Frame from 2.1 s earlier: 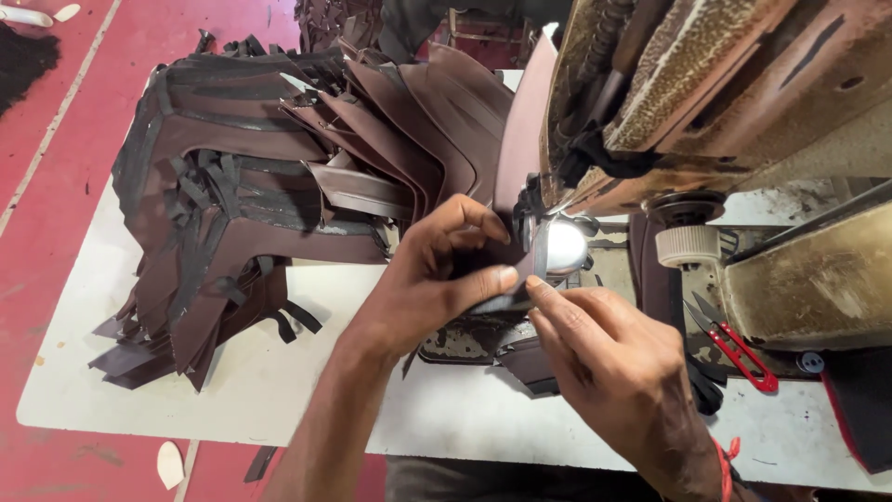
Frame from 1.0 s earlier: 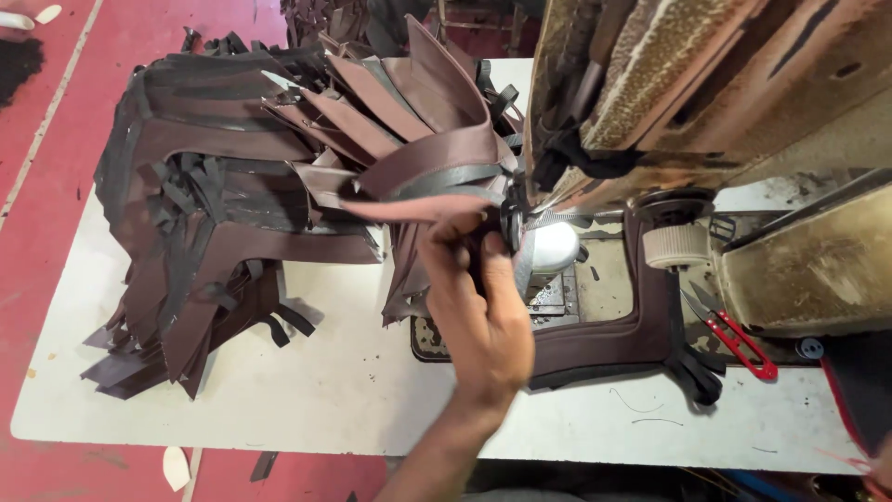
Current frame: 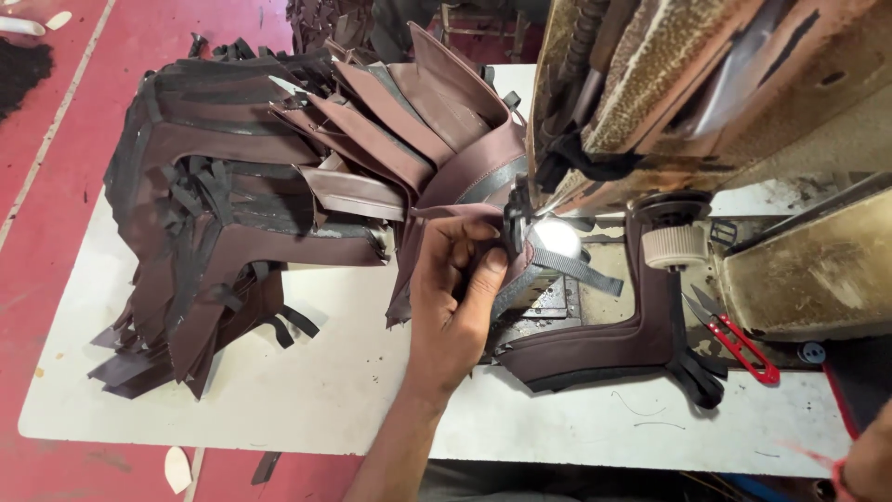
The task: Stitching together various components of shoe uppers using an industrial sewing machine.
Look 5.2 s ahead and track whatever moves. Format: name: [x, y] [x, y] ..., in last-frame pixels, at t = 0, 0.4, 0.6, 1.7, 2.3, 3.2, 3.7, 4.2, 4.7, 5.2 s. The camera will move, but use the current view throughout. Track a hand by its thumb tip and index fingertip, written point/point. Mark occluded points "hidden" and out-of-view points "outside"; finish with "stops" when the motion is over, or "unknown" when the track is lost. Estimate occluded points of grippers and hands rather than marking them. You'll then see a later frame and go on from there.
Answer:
brown L-shaped shoe upper piece: [502, 244] [498, 257] [488, 267] [470, 227] [467, 205] [467, 184] [456, 154] stops
brown L-shaped shoe upper piece: [651, 342] [651, 342] [651, 342] hidden [646, 340] [530, 369] [510, 368] [518, 353] [513, 336] [502, 311]
left hand: [501, 253]/[491, 242] [496, 239]/[486, 227] [490, 248]/[479, 231] [503, 345]/[469, 298] [490, 312]/[467, 277] [463, 277]/[467, 253] [490, 259]/[472, 228] [507, 352]/[463, 281] [512, 374]/[493, 317] [499, 338]/[481, 300]

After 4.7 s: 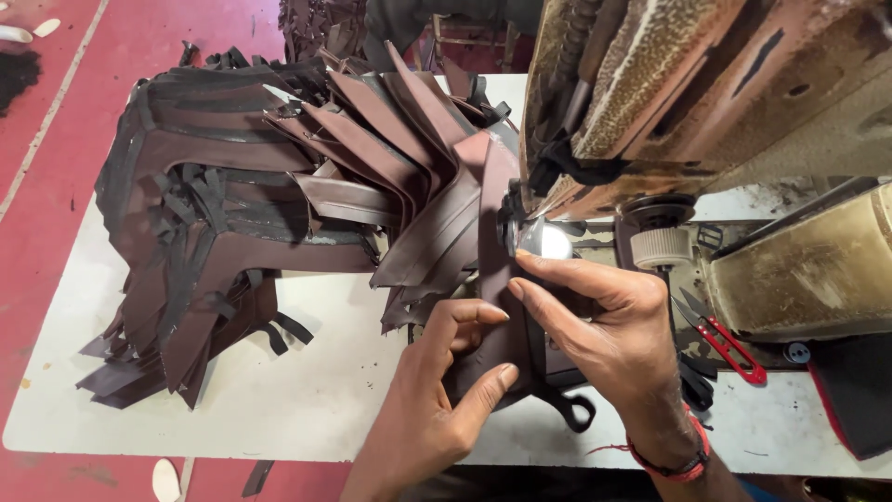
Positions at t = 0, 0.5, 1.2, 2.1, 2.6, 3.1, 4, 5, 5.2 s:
brown L-shaped shoe upper piece: [513, 335] [499, 310] [493, 268] [472, 229] [496, 218] [494, 232] [484, 240] [489, 197] [491, 189]
left hand: [513, 371]/[494, 315] [500, 337]/[482, 299] [497, 272]/[488, 237] [500, 258]/[485, 242] [497, 248]/[490, 228] [497, 263]/[487, 248] [498, 289]/[485, 260] [505, 322]/[477, 287] [503, 314]/[475, 280]
right hand: [522, 289]/[522, 253] [524, 293]/[523, 257] [526, 308]/[523, 278] [654, 277]/[667, 244] unknown

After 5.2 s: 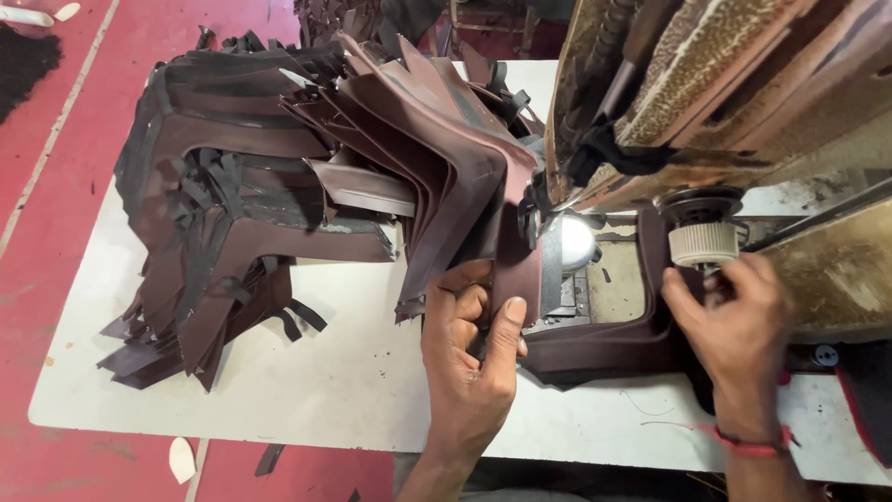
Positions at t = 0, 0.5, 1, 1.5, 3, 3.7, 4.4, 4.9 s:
brown L-shaped shoe upper piece: [510, 174] [508, 163] [500, 122] [500, 122] [500, 122] [500, 122] hidden hidden
brown L-shaped shoe upper piece: [661, 339] [552, 369] [538, 354] [528, 338] [509, 275] [509, 234] [504, 204] [512, 217]
left hand: [517, 306]/[488, 271] [500, 283]/[486, 248] [509, 268]/[486, 236] [513, 282]/[492, 250] [511, 295]/[501, 255] [509, 232]/[498, 199] [509, 220]/[510, 197] [515, 235]/[514, 217]
right hand: [666, 280]/[701, 279] [529, 379]/[552, 316] [522, 334]/[542, 271] [538, 295]/[542, 248] [528, 342]/[539, 272] [553, 278]/[543, 246] unknown

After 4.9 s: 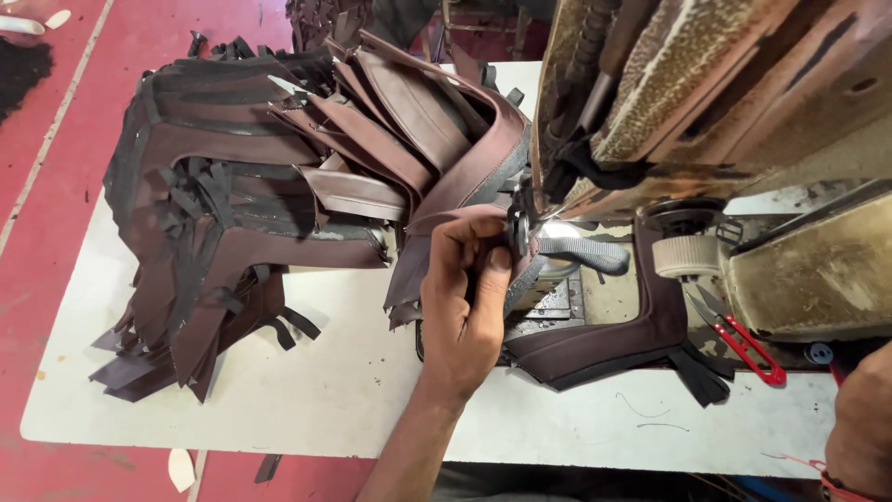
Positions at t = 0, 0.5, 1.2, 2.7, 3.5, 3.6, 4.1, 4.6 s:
brown L-shaped shoe upper piece: [499, 230] [512, 246] [494, 281] [480, 214] [479, 198] [478, 198] [469, 178] [469, 178]
brown L-shaped shoe upper piece: [658, 332] [658, 332] [658, 332] [654, 343] [534, 399] [533, 396] [522, 390] [516, 374]
left hand: [502, 249]/[501, 231] [509, 260]/[505, 246] [498, 259]/[490, 245] [502, 330]/[482, 293] [478, 305]/[474, 267] [472, 299]/[469, 272] [497, 272]/[479, 243] [512, 351]/[470, 279]

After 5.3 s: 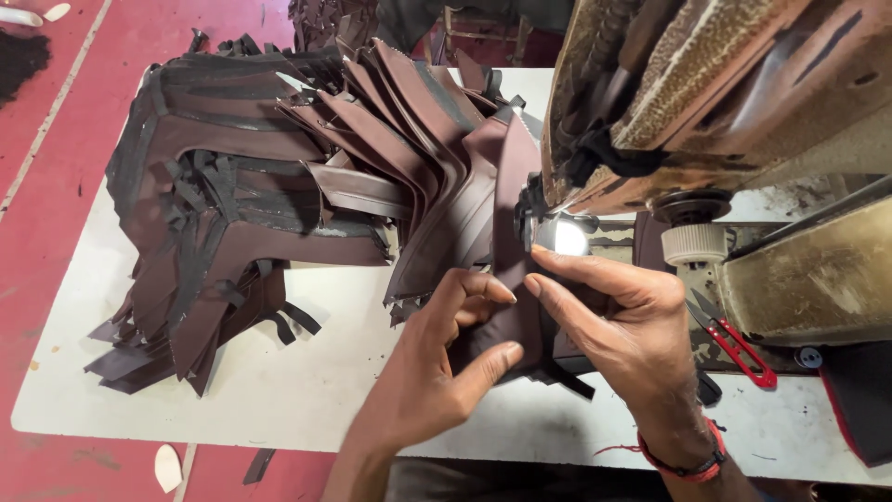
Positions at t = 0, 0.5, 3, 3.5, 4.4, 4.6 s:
brown L-shaped shoe upper piece: [513, 328] [510, 287] [516, 220] [519, 230] [515, 205] [519, 192]
left hand: [519, 352]/[498, 298] [512, 303]/[506, 261] [511, 248]/[504, 233] [509, 251]/[498, 235] [527, 346]/[492, 305] [521, 337]/[490, 298]
right hand: [540, 286]/[538, 249] [534, 313]/[542, 257] unknown

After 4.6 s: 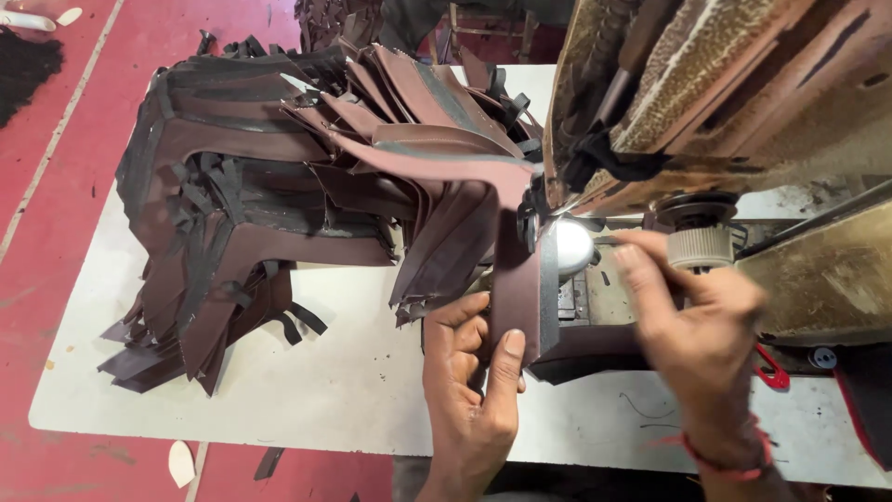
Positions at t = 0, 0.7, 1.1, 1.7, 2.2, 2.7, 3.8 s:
brown L-shaped shoe upper piece: [510, 195] [508, 173] [507, 163] [504, 132] stops
brown L-shaped shoe upper piece: [644, 346] [651, 347] [555, 375] [531, 365] [531, 361] [516, 347] [514, 275]
left hand: [518, 340]/[487, 301] [504, 301]/[485, 270] [500, 288]/[488, 249] [502, 269]/[479, 234] [509, 285]/[487, 250] [518, 371]/[482, 283] [509, 284]/[498, 248]
right hand: [615, 263]/[616, 243] [651, 282]/[678, 275] [530, 380]/[554, 323] [528, 324]/[545, 265] [543, 300]/[544, 252] [536, 298]/[538, 255] [524, 337]/[538, 274]

